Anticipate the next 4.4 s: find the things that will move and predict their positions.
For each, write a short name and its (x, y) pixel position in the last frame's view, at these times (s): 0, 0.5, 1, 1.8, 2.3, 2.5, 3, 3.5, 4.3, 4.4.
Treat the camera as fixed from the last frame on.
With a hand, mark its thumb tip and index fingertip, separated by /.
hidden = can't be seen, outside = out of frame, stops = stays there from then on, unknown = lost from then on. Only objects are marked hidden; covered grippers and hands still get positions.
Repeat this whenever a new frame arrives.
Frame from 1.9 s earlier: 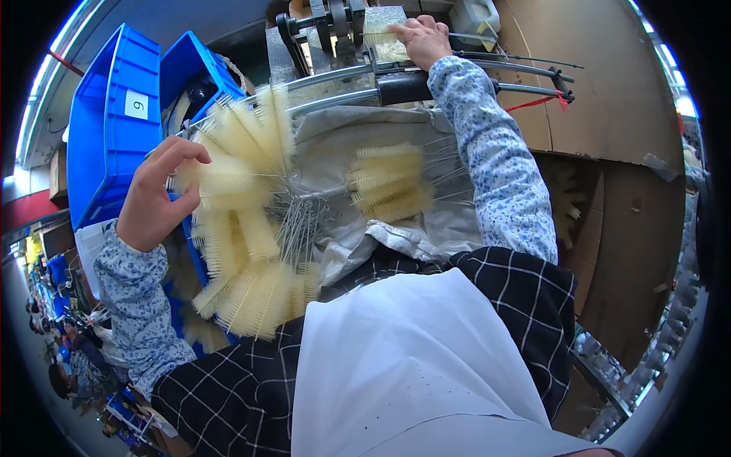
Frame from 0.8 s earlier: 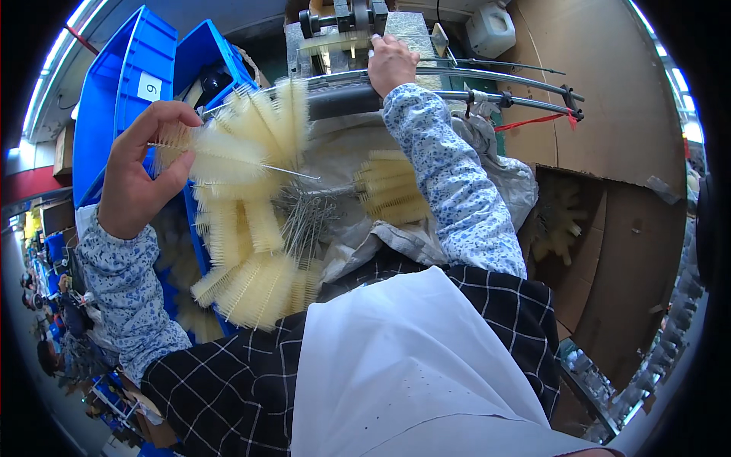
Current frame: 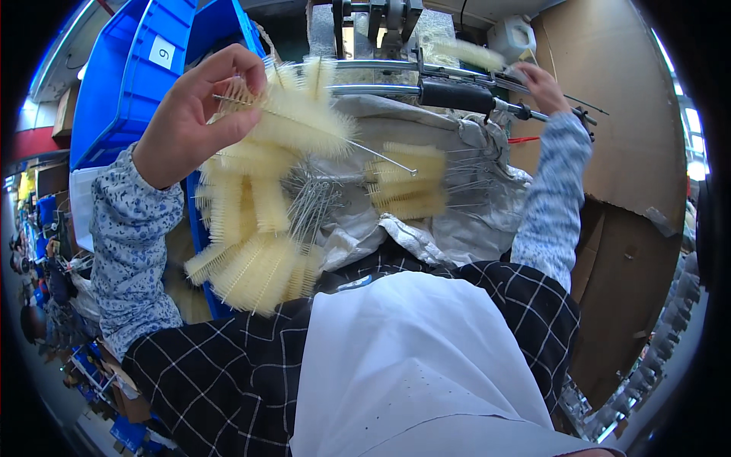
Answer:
sliding carriage with black grip: (456, 95) (456, 95) (456, 95) (456, 95) (404, 91) (362, 90) (451, 95) stops
yellow wire-stem bottle brush: (466, 53) (423, 193) (423, 193) (423, 193) (423, 193) (423, 193) (423, 193) (423, 193) hidden hidden
yellow wire-stem bottle brush: (292, 119) (355, 99) (435, 42) (443, 40) (399, 33) (362, 32) (443, 39) (449, 96) (409, 160) (409, 160)
yellow wire-stem bottle brush: hidden hidden (249, 165) (180, 150) (182, 143) (199, 135) (192, 126) (317, 90) (428, 43) (428, 44)
yellow wire-stem bottle brush: (270, 206) (270, 206) (270, 206) (270, 206) (270, 206) (270, 206) (270, 206) (270, 206) (270, 190) (271, 190)
left hand: (251, 118)/(256, 89) (307, 141)/(315, 81) (221, 170)/(228, 150) (123, 163)/(119, 133) (128, 158)/(123, 122) (156, 143)/(151, 109) (135, 138)/(133, 100) (264, 80)/(270, 56) (257, 228)/(283, 209) (258, 229)/(282, 208)
right hand: (519, 72)/(513, 65) (397, 116)/(388, 92) (458, 56)/(453, 43) (476, 59)/(485, 43) (439, 52)/(442, 43) (406, 48)/(410, 37) (477, 54)/(477, 44) (507, 101)/(497, 85) (451, 53)/(444, 43) (451, 54)/(444, 43)

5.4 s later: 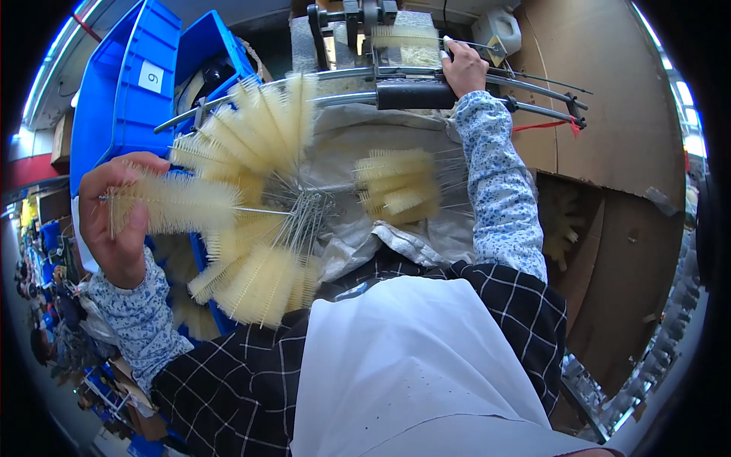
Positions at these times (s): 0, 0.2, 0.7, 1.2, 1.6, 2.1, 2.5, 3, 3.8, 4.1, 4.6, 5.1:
sliding carriage with black grip: (415, 95) (381, 96) (387, 96) (436, 96) (436, 96) (436, 96) (436, 96) (436, 96) (436, 96) (436, 96) (398, 95) (362, 96)
yellow wire-stem bottle brush: (405, 37) (375, 36) (381, 37) (436, 41) (424, 89) (400, 176) stops
yellow wire-stem bottle brush: (174, 202) (169, 201) (189, 172) (257, 169) (339, 159) (415, 44) (413, 43) (409, 41) (410, 38) (424, 37) (391, 37) (355, 38)
yellow wire-stem bottle brush: hidden hidden hidden hidden hidden hidden (197, 231) (171, 229) (125, 255) (157, 229) (162, 224) (189, 207)
left hand: (138, 210)/(126, 165) (132, 214)/(125, 165) (151, 186)/(140, 148) (214, 173)/(205, 138) (328, 174)/(327, 135) (227, 237)/(224, 198) (191, 247)/(196, 209) (159, 261)/(162, 219) (96, 294)/(72, 258) (125, 263)/(103, 223) (132, 257)/(109, 210) (150, 244)/(131, 190)
right hand: (445, 54)/(446, 40) (417, 54)/(416, 42) (425, 54)/(423, 44) (488, 51)/(482, 45) (379, 168)/(354, 141) (434, 51)/(425, 40) (434, 51)/(421, 38) (432, 49)/(419, 41) (431, 45)/(417, 35) (450, 50)/(454, 30) (431, 53)/(432, 40) (402, 53)/(403, 43)

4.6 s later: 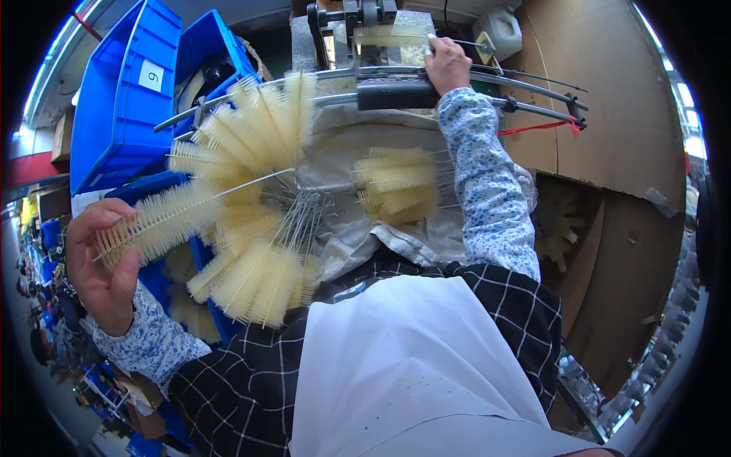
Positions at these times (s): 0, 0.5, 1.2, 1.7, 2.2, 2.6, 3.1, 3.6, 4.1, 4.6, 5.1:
sliding carriage with black grip: (396, 95) (360, 97) (434, 99) (434, 99) (434, 99) (434, 99) (419, 95) (347, 99) (438, 96) (428, 95) (428, 95)
yellow wire-stem bottle brush: (391, 37) (355, 38) (463, 54) (383, 145) (383, 145) (383, 145) (383, 145) (383, 145) (383, 145) hidden hidden
yellow wire-stem bottle brush: (161, 224) (185, 207) (280, 181) (379, 61) (407, 42) (410, 36) (408, 36) (341, 40) (423, 37) (397, 160) (399, 143)
yellow wire-stem bottle brush: hidden hidden hidden hidden (225, 266) (187, 276) (172, 268) (194, 252) (201, 246) (327, 163) (414, 43)
left hand: (132, 256)/(109, 209) (149, 243)/(130, 190) (225, 210)/(216, 179) (259, 264)/(255, 205) (205, 294)/(207, 271) (159, 304)/(143, 285) (144, 294)/(122, 271) (158, 283)/(136, 258) (160, 278)/(136, 260) (277, 200)/(265, 184) (243, 309)/(251, 272)
right hand: (431, 53)/(431, 40) (401, 54)/(402, 43) (509, 74)/(498, 61) (410, 83)/(399, 69) (431, 53)/(420, 42) (428, 44)/(417, 30) (446, 52)/(450, 40) (383, 51)/(386, 41) (470, 43)/(469, 34) (434, 137)/(416, 109) (438, 55)/(426, 43)

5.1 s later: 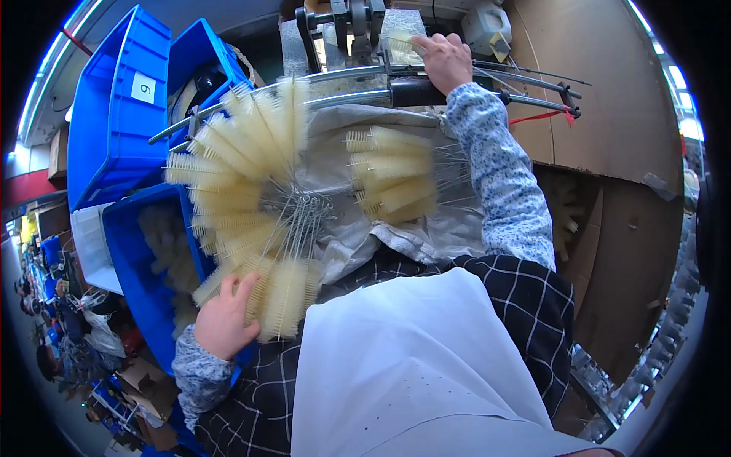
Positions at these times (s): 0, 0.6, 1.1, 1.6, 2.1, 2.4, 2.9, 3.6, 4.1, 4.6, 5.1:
sliding carriage with black grip: (424, 93) (424, 93) (424, 93) (403, 93) (340, 102) (400, 94) (423, 93) stops
yellow wire-stem bottle brush: (402, 41) (395, 40) (392, 33) (392, 35) (329, 43) (388, 36) (448, 48) (415, 198) stops
yellow wire-stem bottle brush: (250, 282) (212, 272) (224, 255) (200, 257) (214, 246) (201, 255) (257, 244) (402, 43) (397, 40) (395, 36) (408, 36)
yellow wire-stem bottle brush: hidden hidden hidden hidden hidden hidden hidden (287, 293) (257, 273) (245, 284) (234, 264)
left hand: (248, 316)/(253, 279) (202, 304)/(194, 274) (213, 291)/(197, 260) (172, 297)/(147, 277) (183, 288)/(161, 266) (174, 294)/(152, 277) (219, 276)/(201, 258) (289, 339)/(294, 309) (241, 314)/(251, 292) (222, 321)/(228, 303) (203, 307)/(204, 297)
right hand: (427, 51)/(414, 40) (419, 45)/(405, 36) (415, 43)/(413, 23) (431, 48)/(433, 35) (376, 49)/(375, 43) (434, 47)/(433, 39) (495, 67)/(485, 59) (428, 51)/(419, 41) (420, 49)/(413, 38) (420, 45)/(409, 32) (446, 48)/(451, 34)

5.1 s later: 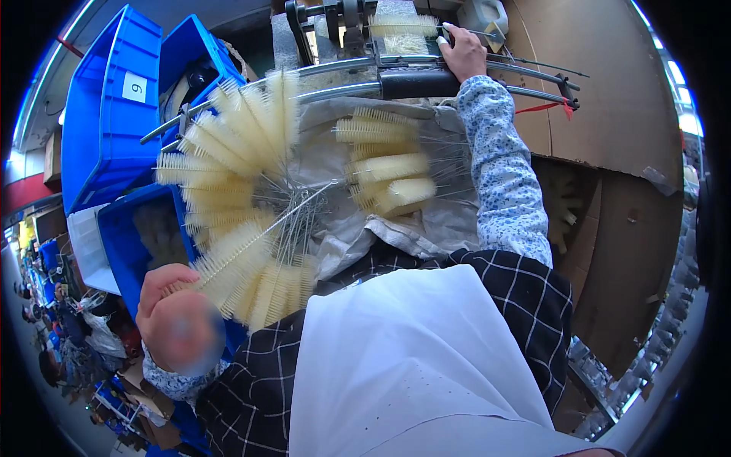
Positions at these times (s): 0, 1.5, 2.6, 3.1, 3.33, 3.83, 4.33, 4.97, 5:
sliding carriage with black grip: (418, 82) (418, 82) (418, 82) (418, 82) (416, 83) (340, 87) (394, 83) hidden hidden
yellow wire-stem bottle brush: (402, 26) (429, 28) hidden hidden hidden hidden hidden hidden hidden
yellow wire-stem bottle brush: (225, 262) (334, 145) (392, 29) (404, 22) (401, 24) (331, 25) (382, 24) (381, 155) (381, 155)
yellow wire-stem bottle brush: hidden hidden hidden hidden (245, 131) (183, 131) (179, 127) (381, 72) (389, 69)
left hand: (195, 306)/(196, 296) (280, 164)/(293, 145) (393, 239)/(420, 187) (252, 125)/(253, 98) (236, 145)/(243, 126) (151, 136)/(170, 94) (137, 130)/(155, 85) (347, 58)/(349, 40) (362, 56)/(361, 39)
right hand: (441, 38)/(447, 24) (487, 46)/(476, 39) (415, 39)/(403, 29) (439, 38)/(441, 17) (440, 41)/(443, 26) (372, 42)/(373, 29) (425, 40)/(423, 29) (455, 77)/(439, 64) (433, 80)/(414, 65)

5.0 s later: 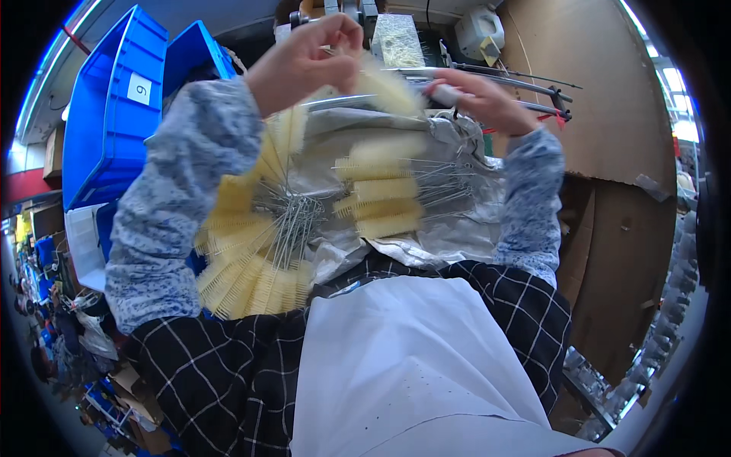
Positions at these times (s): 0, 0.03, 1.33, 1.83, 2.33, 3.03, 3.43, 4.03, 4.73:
sliding carriage with black grip: hidden hidden (418, 98) (361, 102) (385, 100) (417, 97) (417, 97) (417, 97) (403, 97)
yellow wire-stem bottle brush: (383, 85) (391, 82) (407, 41) (358, 43) (380, 42) (380, 152) stops
yellow wire-stem bottle brush: (290, 128) (289, 127) (253, 102) (248, 93) (256, 87) (367, 77) (397, 48) (390, 43) (392, 41)
yellow wire-stem bottle brush: hidden hidden hidden hidden hidden hidden (241, 129) (219, 108) (215, 91)
left hand: (351, 70)/(354, 53) (365, 69)/(365, 53) (229, 101)/(229, 75) (221, 87)/(221, 62) (225, 86)/(223, 66) (339, 76)/(337, 57) (238, 115)/(238, 89) (195, 94)/(207, 71) (184, 81)/(201, 50)
right hand: (453, 91)/(438, 79) (432, 94)/(415, 79) (443, 57)/(449, 40) (398, 54)/(398, 47) (419, 57)/(418, 48) (436, 97)/(421, 80) (422, 58)/(410, 48) (417, 50)/(399, 40) (432, 56)/(434, 42)

